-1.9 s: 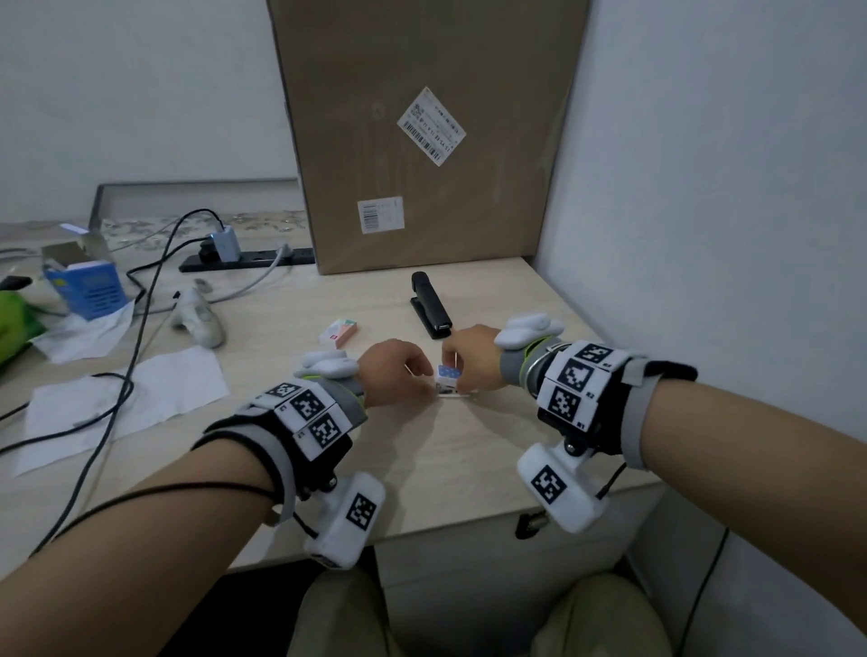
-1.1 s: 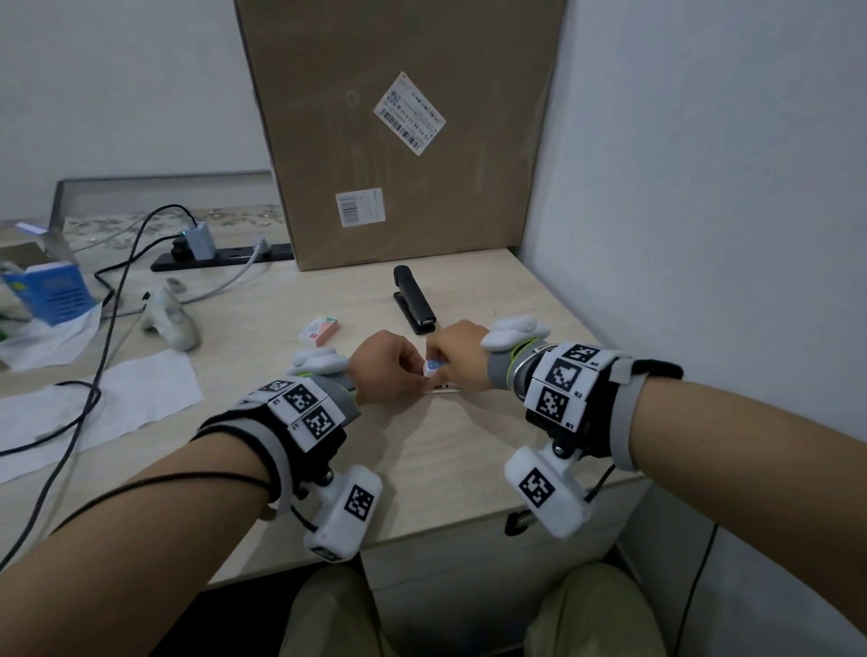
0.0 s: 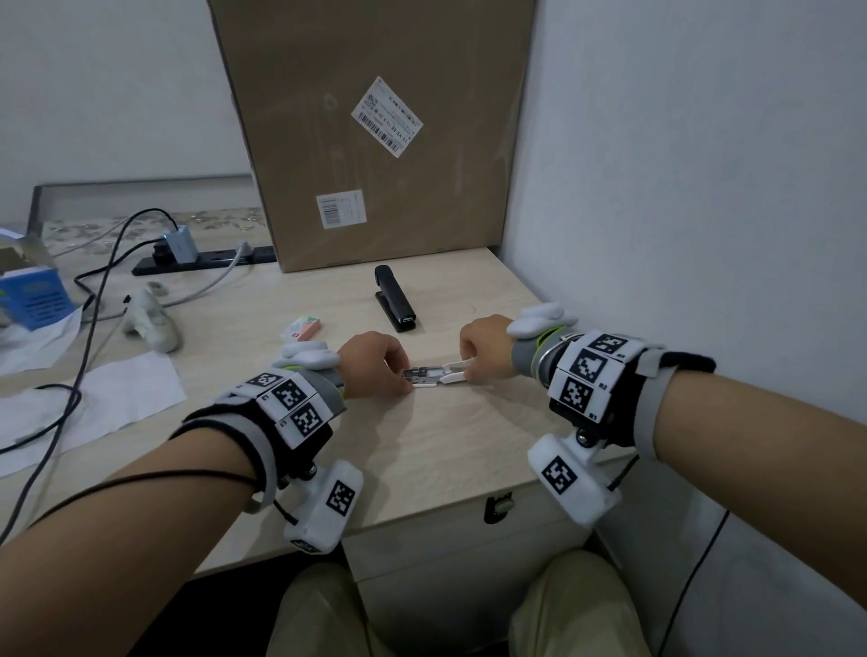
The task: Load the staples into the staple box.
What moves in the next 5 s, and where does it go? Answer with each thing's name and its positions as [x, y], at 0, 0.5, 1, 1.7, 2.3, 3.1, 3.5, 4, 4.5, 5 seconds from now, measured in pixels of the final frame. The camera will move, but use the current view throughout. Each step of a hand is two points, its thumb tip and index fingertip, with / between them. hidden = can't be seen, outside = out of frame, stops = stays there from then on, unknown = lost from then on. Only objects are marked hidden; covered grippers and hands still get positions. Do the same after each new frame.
small blue and white stapler: [436, 375] [423, 378] [423, 378] [423, 378] [421, 380] [419, 382] [425, 379] [440, 374] [429, 369] [417, 371]
strip of metal staples: hidden [369, 381] [396, 356] [420, 363] [414, 371] [413, 373] [415, 374] hidden hidden hidden
left hand: [412, 384]/[406, 370] [370, 386]/[355, 376] [397, 357]/[388, 355] [399, 376]/[397, 363] [410, 380]/[407, 377] [410, 381]/[406, 374] [410, 383]/[407, 375] stops
right hand: [469, 370]/[472, 359] [435, 345]/[432, 348] [395, 359]/[393, 348] [424, 360]/[422, 360] [422, 368]/[419, 369] [420, 376]/[419, 372] [425, 364]/[420, 362] [499, 385]/[496, 364] [446, 348]/[452, 345] [424, 374]/[425, 360]

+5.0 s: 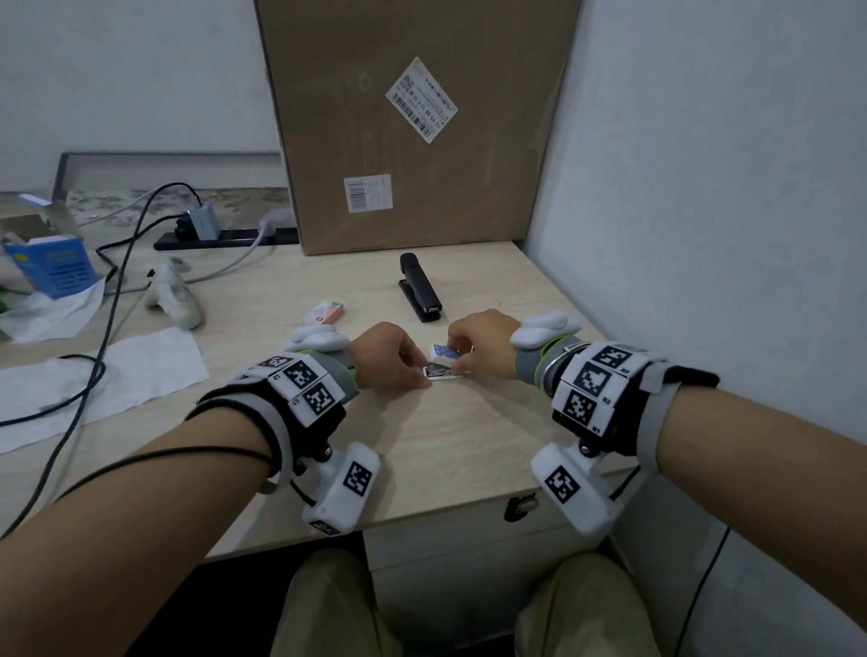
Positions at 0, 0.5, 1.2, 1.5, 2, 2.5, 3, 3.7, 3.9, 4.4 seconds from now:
small blue and white stapler: [443, 362] [452, 343] [454, 327] [455, 319] [449, 322] [456, 329] [456, 316] [491, 293] [490, 292] [528, 274]
black stapler: [419, 286] [419, 286] [419, 286] [419, 286] [419, 286] [419, 286] [419, 286] [419, 286] [422, 283] [481, 272]
left hand: [431, 378]/[427, 370] [444, 362]/[424, 359] [424, 310]/[442, 337] [433, 298]/[449, 311] [460, 304]/[458, 313] [454, 305]/[457, 313] [458, 295]/[462, 308] [424, 272]/[419, 284] [442, 279]/[415, 287] [497, 280]/[481, 272]
right hand: [451, 365]/[451, 352] [453, 350]/[465, 339] [448, 337]/[468, 333] [445, 334]/[472, 330] [443, 326]/[461, 332] [455, 317]/[458, 331] [446, 319]/[457, 320] [481, 295]/[493, 304] [480, 294]/[493, 302] [522, 280]/[536, 279]

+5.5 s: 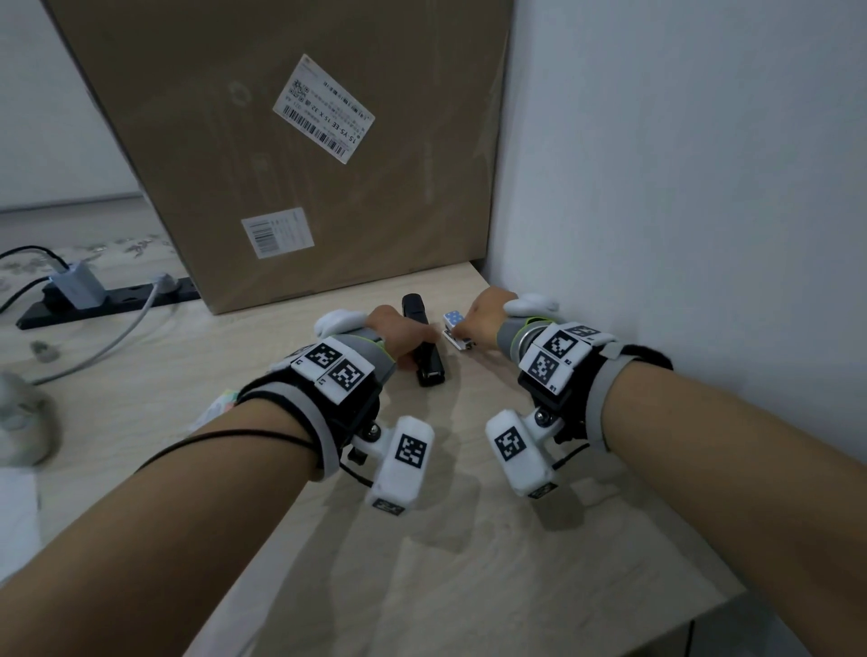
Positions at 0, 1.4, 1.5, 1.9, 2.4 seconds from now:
small white and orange staple box: [214, 410] hidden hidden [266, 402] [335, 376]
left hand: [440, 338]/[423, 338] [284, 425]/[301, 422] [301, 414]/[317, 416] [245, 402]/[252, 389] [331, 395]/[329, 402]
right hand: [454, 333]/[469, 337] [301, 410]/[300, 405] [324, 401]/[318, 396] [307, 401]/[300, 387] [358, 376]/[342, 372]

